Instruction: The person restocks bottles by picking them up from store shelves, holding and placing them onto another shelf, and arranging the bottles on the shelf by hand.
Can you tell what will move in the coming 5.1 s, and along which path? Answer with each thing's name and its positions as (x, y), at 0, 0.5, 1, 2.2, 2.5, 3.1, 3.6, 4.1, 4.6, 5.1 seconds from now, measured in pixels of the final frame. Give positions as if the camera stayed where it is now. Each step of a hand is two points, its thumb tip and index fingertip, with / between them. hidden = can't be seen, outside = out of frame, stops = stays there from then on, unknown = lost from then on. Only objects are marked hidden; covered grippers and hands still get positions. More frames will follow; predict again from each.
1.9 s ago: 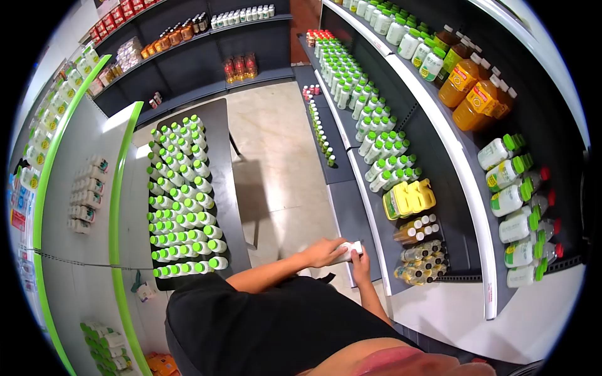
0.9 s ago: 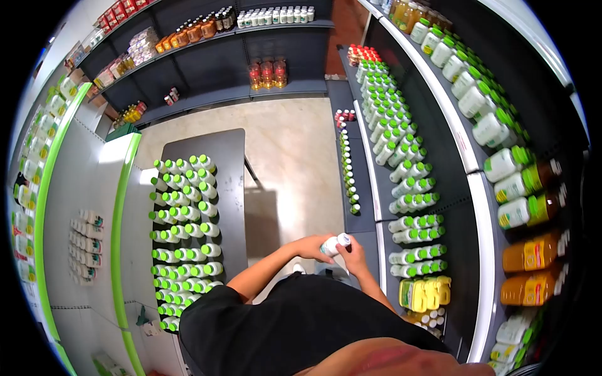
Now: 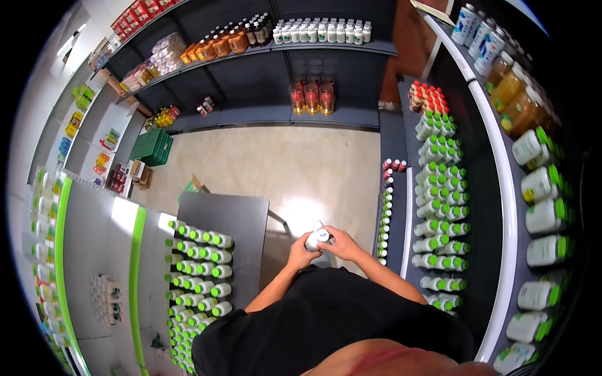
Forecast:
white drink bottle: (317, 240) (344, 146) (374, 102) (370, 28) stops
left hand: (321, 252)/(316, 234) (342, 162)/(344, 148) (370, 112)/(369, 107) (371, 39)/(366, 34) (370, 39)/(364, 36) (366, 40)/(362, 38) (361, 45)/(359, 45) (333, 116)/(333, 121) (340, 72)/(339, 74) (362, 37)/(359, 37)
right hand: (320, 245)/(321, 231) (344, 150)/(349, 142) (371, 105)/(375, 102) (369, 32)/(373, 28) (366, 32)/(370, 28) (366, 32)/(370, 28) (367, 38)/(372, 34) (367, 46)/(369, 45) (362, 39)/(361, 40) (362, 38)/(360, 38)

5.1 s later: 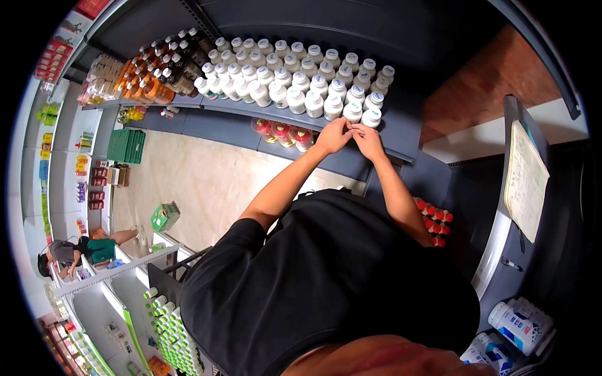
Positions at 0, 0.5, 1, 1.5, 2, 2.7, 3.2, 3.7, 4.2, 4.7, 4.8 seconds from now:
white drink bottle: (371, 118) (371, 118) (377, 114) (380, 114) (380, 116) (380, 118) (374, 119) (375, 118) (379, 110) stops
white drink bottle: (353, 113) (353, 113) (357, 110) (359, 106) stops
left hand: (351, 134)/(348, 128) (357, 135)/(353, 124) (370, 123)/(346, 99) (370, 112)/(351, 90) (369, 113)/(351, 90) (370, 110)/(351, 88) (380, 139)/(359, 112) (377, 129)/(362, 116) stops
right hand: (352, 132)/(351, 126) (360, 130)/(357, 125) (371, 117)/(388, 100) (370, 109)/(388, 91) (369, 111)/(388, 93) (370, 114)/(390, 96) (381, 105)/(394, 95) (375, 82)/(394, 63) (379, 80)/(397, 61) (392, 83)/(396, 78) (394, 92)/(396, 91)

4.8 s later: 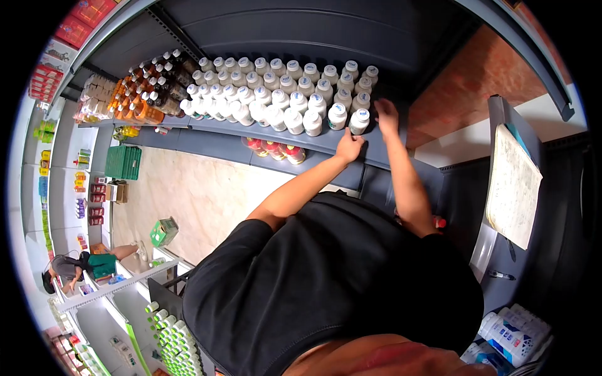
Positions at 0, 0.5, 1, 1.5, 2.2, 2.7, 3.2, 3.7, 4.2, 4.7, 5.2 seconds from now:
white drink bottle: (312, 122) (312, 122) (312, 122) (312, 122) (321, 118) (316, 116) (315, 114) (317, 110) (313, 110) stops
white drink bottle: (293, 120) (293, 120) (293, 120) (293, 120) (293, 113) (290, 110) (294, 109) stops
left hand: (361, 138)/(349, 128) (316, 157)/(319, 153) (276, 131)/(274, 133) (282, 135)/(286, 133) (289, 141)/(293, 125) (292, 141)/(283, 115) (295, 136)/(287, 111) (301, 131)/(289, 109) (297, 131)/(290, 114) (262, 132)/(264, 126) (275, 136)/(271, 118)
right hand: (374, 102)/(377, 101) (361, 124)/(364, 130) (327, 140)/(327, 147) (294, 129)/(295, 131) (296, 125)/(298, 125) (303, 125)/(322, 122) (306, 120)/(321, 117) (312, 117)/(327, 109) (309, 118)/(324, 111) (263, 131)/(264, 130) (263, 126)/(267, 130)

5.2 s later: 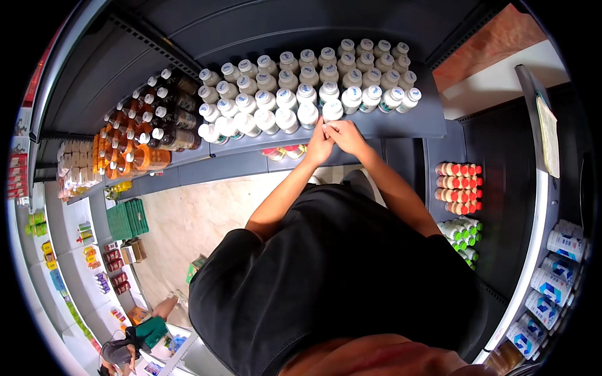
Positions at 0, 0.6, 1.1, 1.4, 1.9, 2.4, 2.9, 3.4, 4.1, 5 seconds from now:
white drink bottle: (332, 111) (330, 102) stops
white drink bottle: (308, 116) (308, 116) (308, 116) (308, 116) (307, 112) (311, 101) stops
left hand: (334, 136)/(318, 116) (327, 141)/(320, 124) (311, 143)/(310, 130) (304, 141)/(304, 135) (303, 141)/(299, 124) (313, 133)/(303, 113) (314, 131)/(305, 114) (297, 155)/(292, 143) (295, 154)/(297, 156) (250, 168)/(240, 175)
right hand: (326, 128)/(328, 131) (320, 118)/(322, 125) (319, 111)/(320, 120) (315, 127)/(317, 132) (300, 130)/(301, 135) (305, 117)/(305, 123) (306, 118)/(307, 123) (318, 161)/(317, 165) (291, 166)/(299, 166) (274, 128)/(286, 133)

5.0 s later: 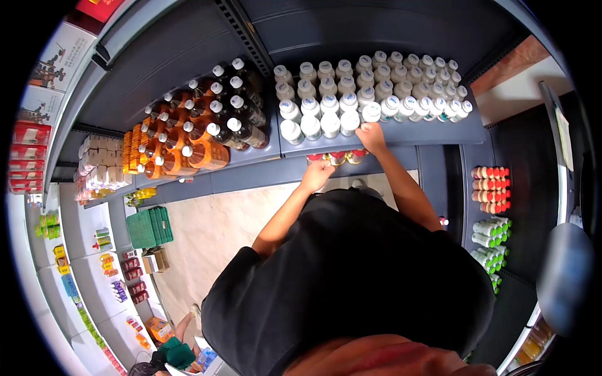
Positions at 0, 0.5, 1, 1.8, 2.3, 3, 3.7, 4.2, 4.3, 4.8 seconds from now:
white drink bottle: (292, 132) (292, 132) (292, 132) (292, 132) (292, 132) (289, 121) stops
left hand: (334, 167)/(323, 174) (335, 165)/(326, 172) (333, 160)/(326, 167) (325, 168)/(317, 176) (313, 160)/(306, 167) (308, 143)/(300, 143) (309, 142)/(301, 143) (324, 196)/(319, 196) (315, 209)/(313, 209) (353, 276)/(356, 277)
right hand: (357, 130)/(368, 135) (357, 127)/(366, 127) (349, 146)/(360, 147) (329, 134)/(342, 135) (329, 138)/(342, 139) (307, 139)/(318, 139) (313, 141)/(322, 138) (333, 190)/(341, 187) (340, 194)/(345, 192) (327, 192)/(332, 189)

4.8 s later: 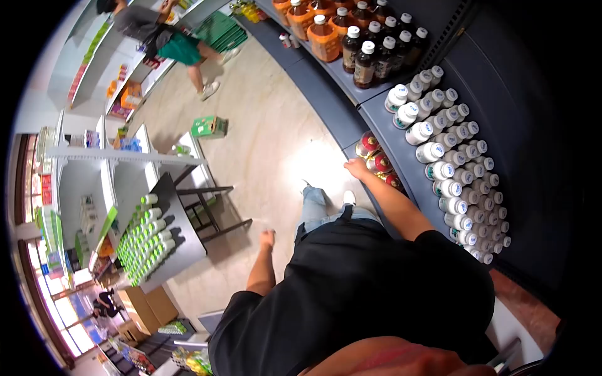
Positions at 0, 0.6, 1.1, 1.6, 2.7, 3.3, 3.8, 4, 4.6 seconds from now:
left hand: (275, 229)/(275, 232) (281, 264)/(283, 267) (276, 279)/(277, 280) (268, 292)/(274, 293) (226, 323)/(227, 322) (170, 311)/(171, 309) (178, 322)/(181, 322) (171, 326)/(173, 325) (157, 315)/(160, 314)
right hand: (344, 166)/(349, 169) (360, 215)/(362, 211) (283, 228)/(289, 225) (252, 229)/(258, 224) (193, 256)/(196, 251) (184, 256)/(188, 253) (160, 271)/(162, 267) (156, 282)/(156, 275) (149, 289)/(149, 284)

